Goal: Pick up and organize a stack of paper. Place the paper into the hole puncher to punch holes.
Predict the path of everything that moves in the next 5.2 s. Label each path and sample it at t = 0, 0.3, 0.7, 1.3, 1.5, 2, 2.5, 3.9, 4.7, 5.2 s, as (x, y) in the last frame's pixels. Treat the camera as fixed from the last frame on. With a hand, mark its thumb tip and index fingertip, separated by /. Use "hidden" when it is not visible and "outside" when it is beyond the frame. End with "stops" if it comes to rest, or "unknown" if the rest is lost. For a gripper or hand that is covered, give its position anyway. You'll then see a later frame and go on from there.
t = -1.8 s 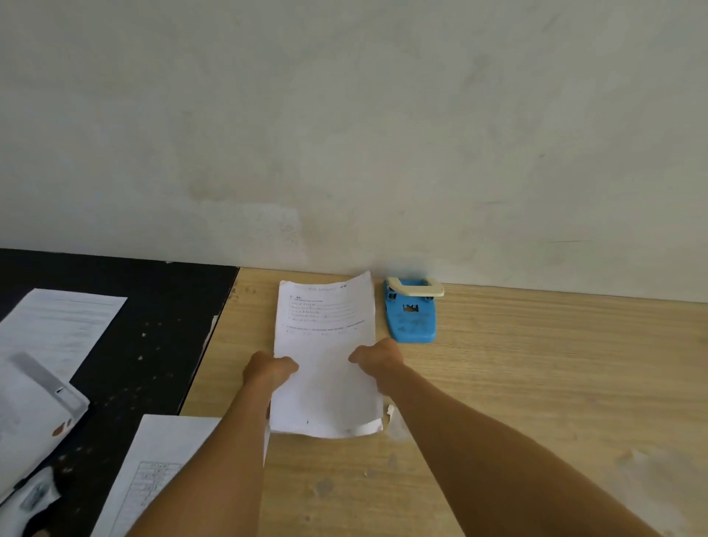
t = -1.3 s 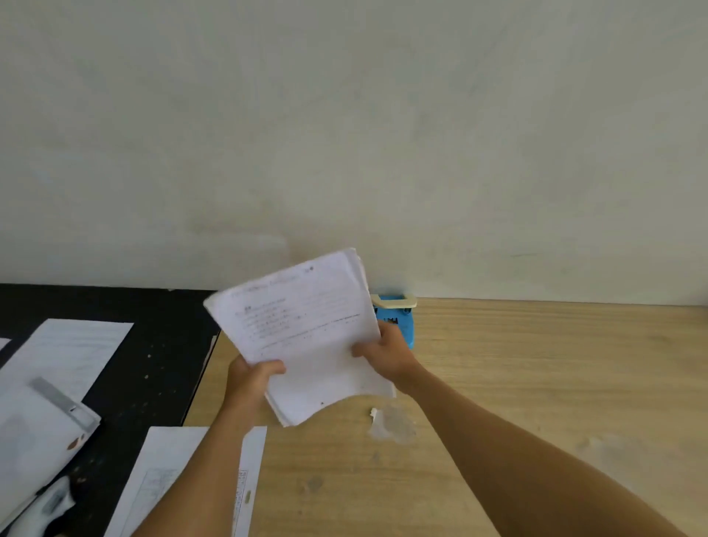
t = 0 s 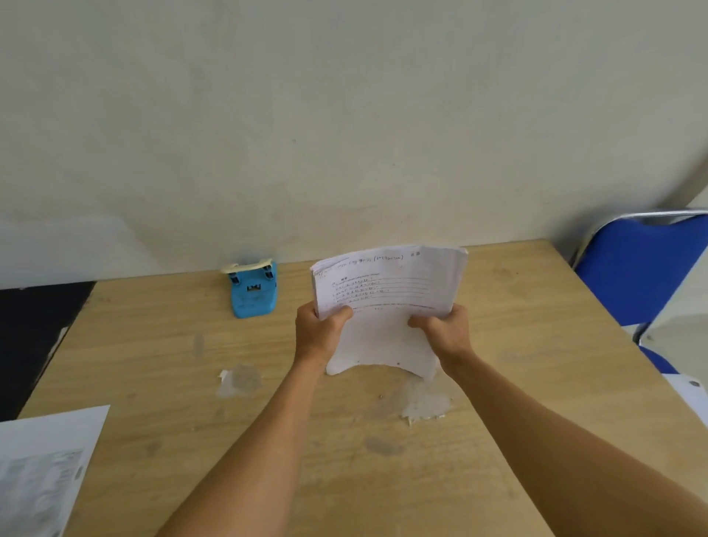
stack of white printed paper: (384, 313) (380, 292) (379, 293) (373, 298) (368, 311) (359, 279) (351, 299) (343, 317) (305, 379) (189, 385)
left hand: (351, 313)/(355, 310) (345, 288)/(351, 280) (343, 293)/(350, 285) (335, 301)/(342, 290) (334, 317)/(338, 310) (327, 284)/(325, 276) (317, 304)/(320, 299) (315, 321)/(315, 314) (275, 385)/(276, 376) (155, 393)/(152, 380)
right hand: (413, 327)/(408, 309) (411, 306)/(405, 287) (413, 307)/(406, 290) (402, 314)/(398, 295) (397, 327)/(393, 313) (389, 301)/(385, 283) (381, 314)/(377, 295) (377, 324)/(371, 308) (331, 372)/(326, 362) (235, 266)/(240, 284)

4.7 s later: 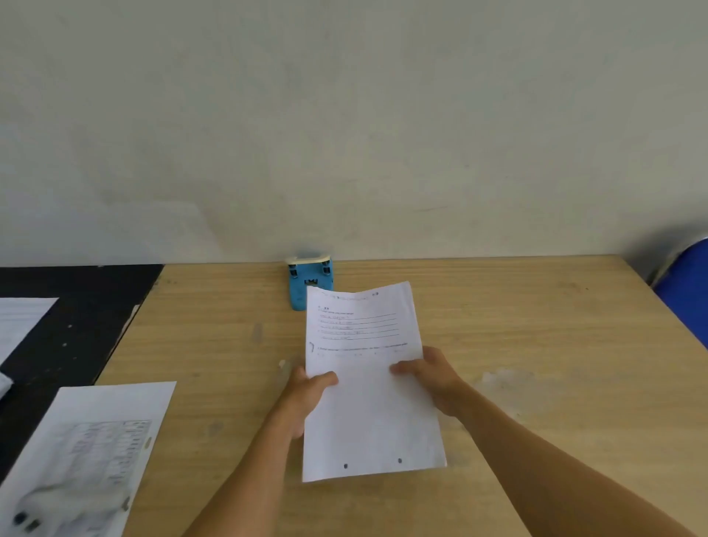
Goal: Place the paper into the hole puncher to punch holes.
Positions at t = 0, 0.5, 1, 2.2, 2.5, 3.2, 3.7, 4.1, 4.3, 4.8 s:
stack of white printed paper: (367, 376) (255, 370) (229, 389) (407, 444) (408, 441) (431, 451) (393, 434) (394, 412) (393, 406) (408, 401)
blue hole puncher with cream handle: (311, 281) (311, 281) (314, 290) (507, 358) (498, 368) (497, 374) stops
left hand: (337, 380)/(339, 371) (224, 374)/(222, 361) (194, 397)/(194, 385) (388, 426)/(393, 400) (383, 427)/(391, 405) (406, 430)/(411, 412) (378, 411)/(389, 403) (381, 373)/(386, 377) (384, 364)/(383, 374) (401, 352)/(403, 359)
right hand: (395, 372)/(389, 361) (305, 257)/(306, 276) (303, 267)/(303, 268) (551, 344)/(538, 320) (514, 355)/(545, 372) (546, 353)/(553, 377) (494, 453)/(492, 459) (490, 432)/(488, 433) (488, 425)/(487, 426) (509, 423)/(506, 421)

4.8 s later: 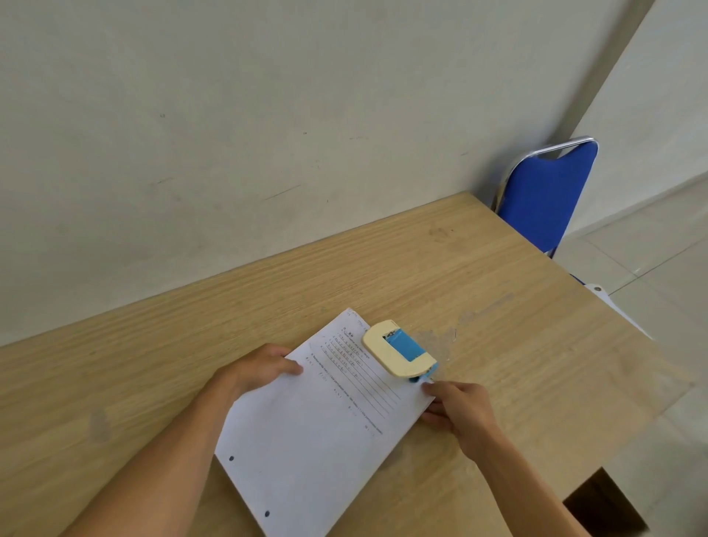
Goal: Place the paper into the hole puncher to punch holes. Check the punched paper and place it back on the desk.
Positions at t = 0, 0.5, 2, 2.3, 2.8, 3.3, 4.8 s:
stack of white printed paper: (324, 419) (333, 411) (333, 415) (333, 415) (334, 415) (335, 417) (217, 363)
blue hole puncher with cream handle: (400, 352) (400, 352) (415, 352) (415, 351) (404, 346) (404, 346) hidden
left hand: (299, 368)/(305, 374) (307, 365)/(313, 369) (308, 364)/(310, 365) (308, 365)/(312, 367) (307, 366)/(310, 369) (308, 366)/(312, 370) (167, 388)/(172, 372)
right hand: (426, 392)/(423, 391) (449, 342)/(456, 340) (339, 334)/(376, 314) (333, 334)/(373, 315) (424, 303)/(425, 330) (379, 440)/(380, 437) (264, 358)/(260, 348)

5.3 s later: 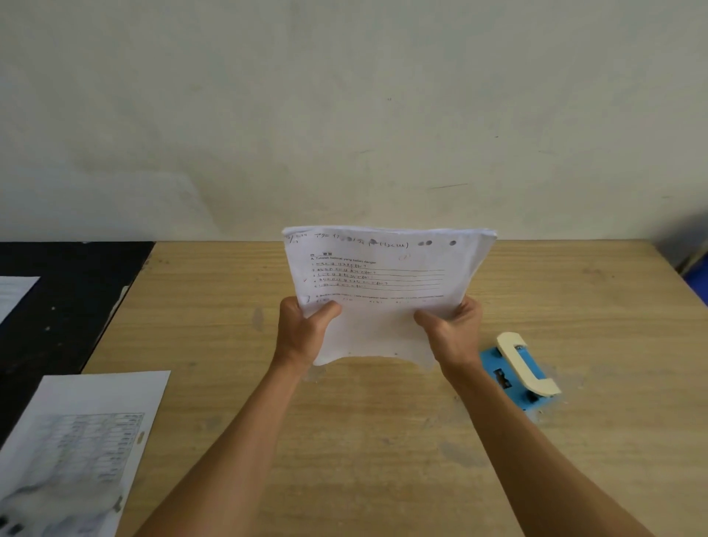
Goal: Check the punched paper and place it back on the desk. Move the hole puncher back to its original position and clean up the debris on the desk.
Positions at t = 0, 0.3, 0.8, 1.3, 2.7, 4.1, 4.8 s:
stack of white printed paper: (382, 299) (379, 311) (379, 316) (367, 300) (262, 299) stops
blue hole puncher with cream handle: hidden hidden hidden hidden hidden (520, 385) (417, 285)
left hand: (337, 306)/(349, 294) (340, 324)/(349, 307) (342, 335)/(350, 324) (332, 304)/(337, 302) (242, 297)/(231, 297) (527, 442)/(484, 355) (440, 308)/(397, 280)
right hand: (417, 319)/(415, 305) (412, 335)/(415, 322) (413, 354)/(409, 340) (411, 315)/(404, 310) (297, 294)/(304, 287) (493, 355)/(545, 368) (418, 271)/(440, 270)

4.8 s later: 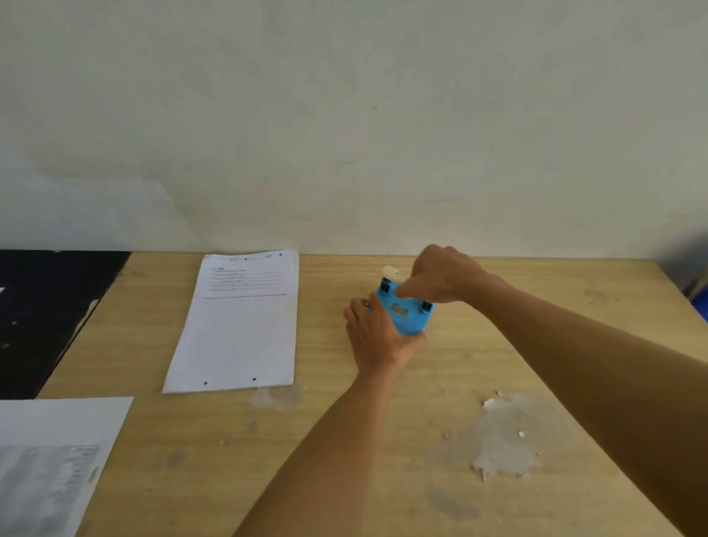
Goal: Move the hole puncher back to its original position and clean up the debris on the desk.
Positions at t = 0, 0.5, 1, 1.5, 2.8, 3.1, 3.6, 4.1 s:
blue hole puncher with cream handle: (403, 306) (335, 277) (335, 282) (335, 282) (335, 282) (335, 282) hidden hidden
tiny white paper scraps: (500, 414) (500, 414) (500, 414) (500, 402) (501, 393) (540, 406) outside outside
left hand: (427, 331)/(382, 300) (364, 289)/(314, 284) (394, 318)/(383, 300) (499, 415)/(501, 393) (448, 381)/(450, 373) (493, 391)/(489, 391) outside outside
right hand: (403, 292)/(427, 292) (327, 269)/(343, 265) (404, 282)/(410, 270) (500, 393)/(495, 388) (506, 392)/(505, 392) (544, 407)/(547, 408) outside outside

